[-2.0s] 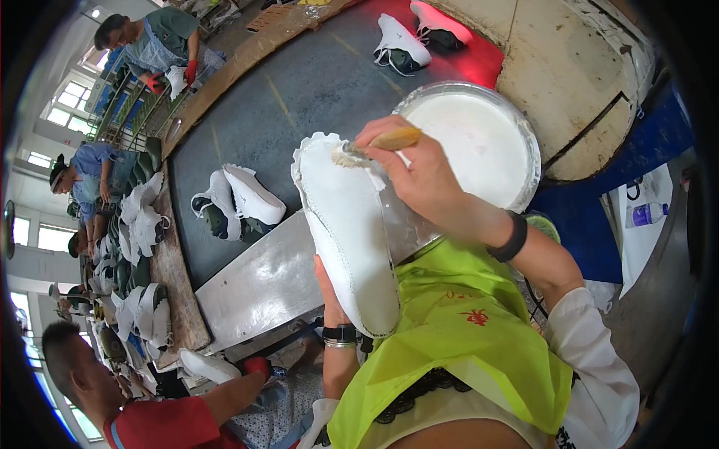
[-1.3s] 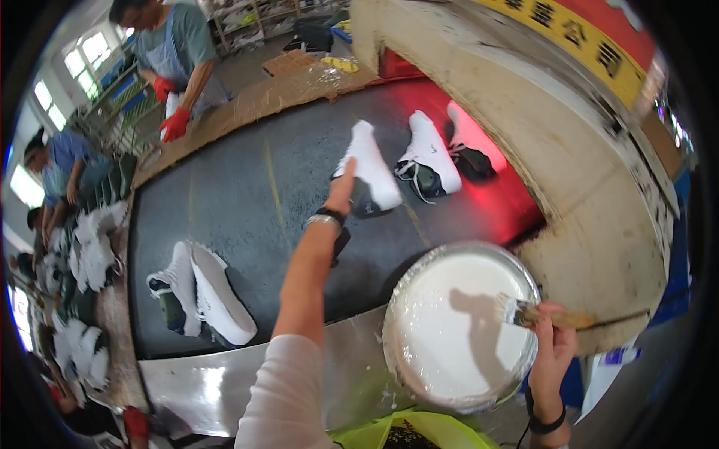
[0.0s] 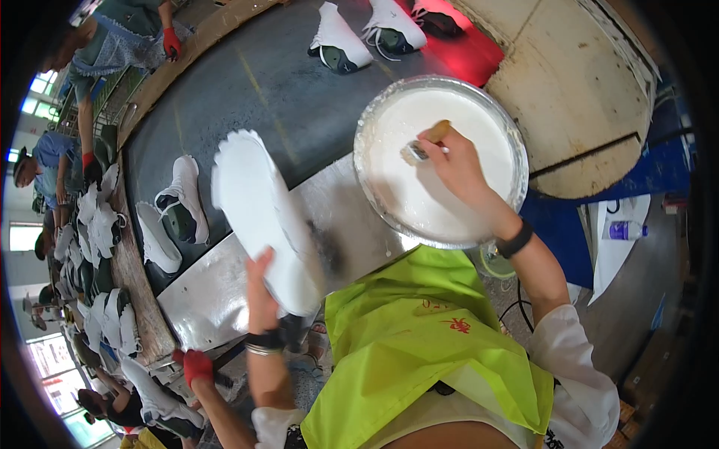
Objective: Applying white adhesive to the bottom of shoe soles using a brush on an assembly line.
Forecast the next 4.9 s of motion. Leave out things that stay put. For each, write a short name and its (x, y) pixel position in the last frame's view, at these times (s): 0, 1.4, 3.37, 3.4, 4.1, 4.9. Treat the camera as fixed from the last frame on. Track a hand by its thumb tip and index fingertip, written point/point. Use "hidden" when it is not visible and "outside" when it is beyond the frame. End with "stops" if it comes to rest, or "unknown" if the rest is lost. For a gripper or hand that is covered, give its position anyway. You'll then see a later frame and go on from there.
wooden-handled glue brush: (426, 140) (374, 186) (391, 207) (382, 199) (408, 190) (460, 131)
white shoe on green last: (264, 219) (354, 229) (337, 245) (336, 245) (280, 160) (335, 44)
white shoe on green last: (183, 200) (183, 200) (183, 200) (183, 200) (183, 200) (184, 175)
left hand: (269, 251)/(273, 236) (370, 265)/(335, 230) (353, 279)/(330, 247) (353, 282)/(331, 249) (286, 175)/(283, 156) (220, 180)/(169, 193)
right hand: (425, 140)/(426, 138) (360, 187)/(364, 182) (382, 207)/(379, 198) (379, 203)/(376, 192) (415, 195)/(411, 184) (468, 137)/(457, 126)

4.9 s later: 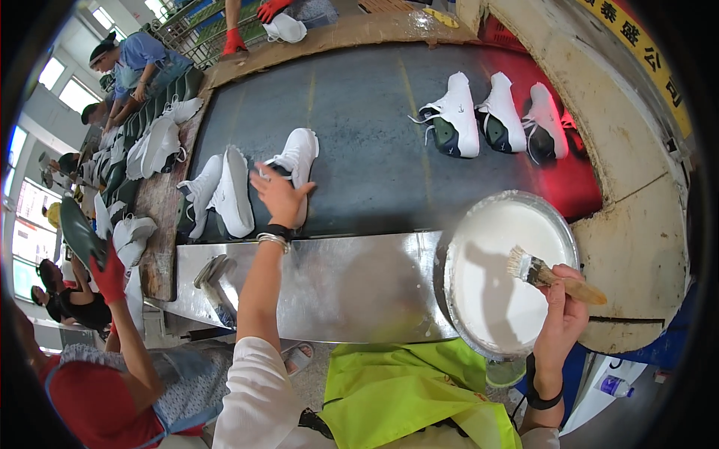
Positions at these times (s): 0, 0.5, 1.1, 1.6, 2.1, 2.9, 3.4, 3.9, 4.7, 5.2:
wooden-handled glue brush: (553, 277) (543, 291) (525, 268) (472, 274) (508, 260) (455, 327) (484, 316) (515, 299) (533, 284) (512, 274)
white shoe on green last: (292, 166) (299, 185) (388, 320) (411, 328) (397, 316) (383, 316) (371, 306) (354, 298) (380, 294) (384, 311)
left hand: (309, 182)/(255, 164) (280, 180)/(294, 177) (361, 326)/(389, 322) (383, 318)/(415, 317) (360, 311)/(394, 312) (348, 310)/(379, 305) (340, 308)/(372, 307) (338, 312)/(371, 316) (352, 322)/(381, 320) (354, 318)/(386, 310)
right hand: (556, 285)/(553, 272) (540, 291)/(538, 279) (523, 269)/(525, 263) (464, 279)/(453, 271) (496, 263)/(498, 260) (455, 328)/(455, 320) (485, 311)/(482, 300) (513, 299)/(513, 292) (525, 286)/(524, 275) (510, 284)/(510, 275)

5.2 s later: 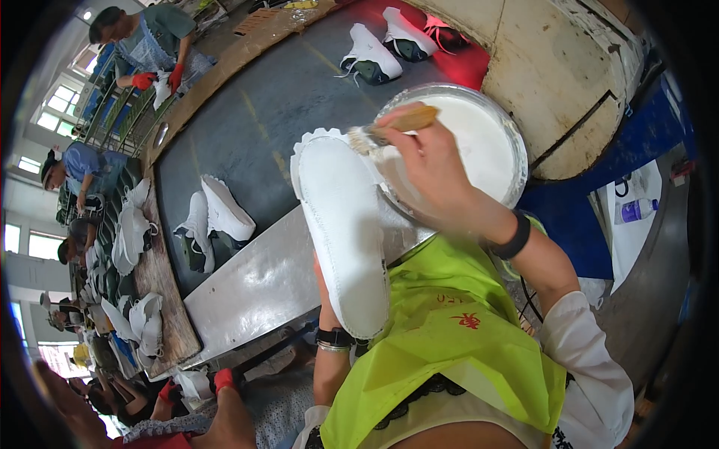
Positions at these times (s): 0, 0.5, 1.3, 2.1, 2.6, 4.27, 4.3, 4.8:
wooden-handled glue brush: (393, 127) (347, 112) (464, 111) (448, 130) (435, 126) (393, 126) (395, 130) (377, 128)
white shoe on green last: (342, 232) (350, 233) (335, 65) stops
white shoe on green last: (227, 210) (227, 210) (227, 210) (240, 193) (338, 240) (378, 234) stops
left hand: (323, 253)/(352, 237) (320, 246)/(352, 235) (309, 89)/(286, 102) (239, 189)/(246, 192) (336, 284)/(352, 272) (389, 273)/(369, 249) stops
right hand: (398, 135)/(394, 129) (337, 119)/(344, 127) (463, 112)/(457, 111) (444, 130)/(442, 128) (431, 125)/(433, 125) (389, 128)/(395, 133) (392, 129)/(398, 133) (371, 129)/(372, 129)

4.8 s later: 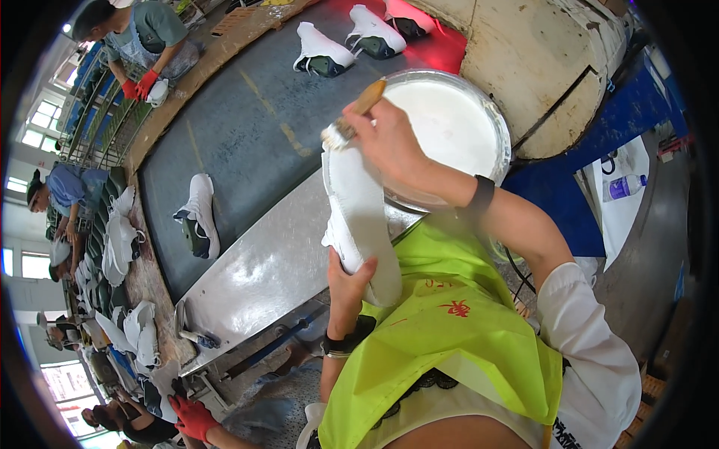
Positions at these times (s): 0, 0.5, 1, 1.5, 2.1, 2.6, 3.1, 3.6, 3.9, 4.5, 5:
wooden-handled glue brush: (354, 114) (355, 122) (335, 115) (349, 122) (456, 98) (431, 96) (448, 122) (414, 128) (423, 113) (348, 108) (342, 140)
white shoe on green last: (359, 222) (335, 219) (330, 221) (314, 200) (283, 73) (344, 36) stops
white shoe on green last: (199, 217) (199, 217) (199, 217) (199, 217) (199, 217) (199, 217) (195, 209) (296, 207) (340, 213) (349, 208) (351, 212)
left hand: (371, 259)/(351, 237) (350, 263)/(339, 242) (347, 268)/(337, 248) (328, 253)/(319, 235) (310, 74)/(275, 95) (224, 220)/(184, 205) (214, 228)/(180, 231) (309, 262)/(300, 238) (355, 262)/(341, 237) (371, 253)/(344, 228) (373, 247)/(343, 224)
right hand: (347, 116)/(349, 117) (356, 129)/(353, 126) (331, 115)/(333, 117) (348, 129)/(348, 126) (454, 99)/(448, 93) (436, 94)/(425, 87) (447, 119)/(441, 116) (411, 130)/(415, 128) (417, 118)/(418, 117) (348, 111)/(346, 109) (333, 144)/(343, 153)

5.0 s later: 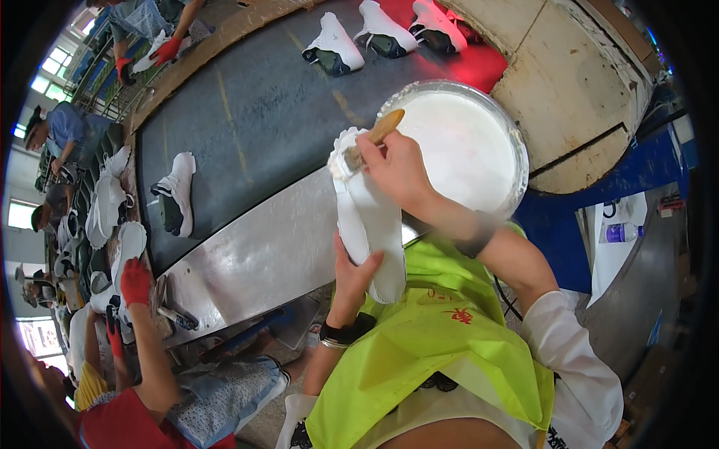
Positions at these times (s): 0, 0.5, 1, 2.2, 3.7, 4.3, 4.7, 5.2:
wooden-handled glue brush: (370, 138) (353, 135) (359, 127) (425, 154) (467, 98) (458, 91) (453, 98) (445, 145)
white shoe on green last: (368, 217) (372, 223) (373, 217) (330, 223) (301, 92) (319, 56) stops
white shoe on green last: (175, 193) (175, 193) (175, 193) (175, 193) (175, 193) (175, 193) (188, 168) (316, 211)
left hand: (378, 252)/(349, 224) (384, 250)/(350, 225) (385, 247)/(352, 221) (341, 269)/(326, 235) (298, 98)/(287, 99) (231, 159)/(193, 155) (213, 178)/(193, 189) (279, 223)/(301, 200)
right hand: (361, 141)/(368, 152) (349, 137)/(354, 142) (360, 133)/(361, 130) (413, 159)/(411, 157) (451, 99)/(444, 90) (465, 95)/(456, 86) (458, 99)/(449, 91) (444, 145)/(441, 142)

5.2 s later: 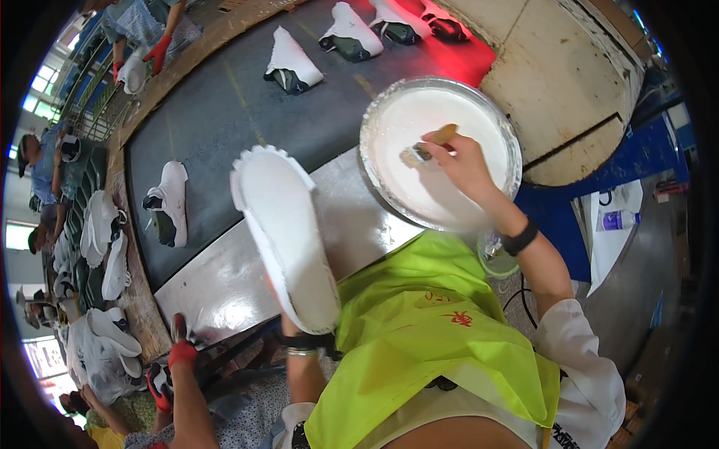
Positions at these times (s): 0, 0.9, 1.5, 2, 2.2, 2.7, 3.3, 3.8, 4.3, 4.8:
wooden-handled glue brush: (430, 144) (387, 148) (368, 145) (369, 188) (377, 151) (396, 143) (410, 197) (355, 170) (333, 206) (377, 197)
white shoe on green last: (285, 238) (363, 243) (363, 250) (362, 254) (359, 253) (348, 253) (329, 260) (331, 269) (339, 274) (302, 205)
left hand: (263, 238)/(285, 212) (337, 254)/(363, 244) (334, 262)/(365, 252) (331, 266)/(363, 254) (333, 266)/(364, 254) (336, 256)/(365, 246) (323, 268)/(349, 256) (315, 266)/(341, 253) (315, 280)/(338, 266) (285, 216)/(302, 202)
right hand: (428, 144)/(426, 141) (377, 147)/(376, 157) (363, 155)/(364, 154) (367, 204)/(368, 196) (376, 157)/(372, 155) (387, 150)/(391, 149) (402, 203)/(400, 199) (355, 187)/(348, 178) (329, 222)/(322, 211) (375, 203)/(368, 198)

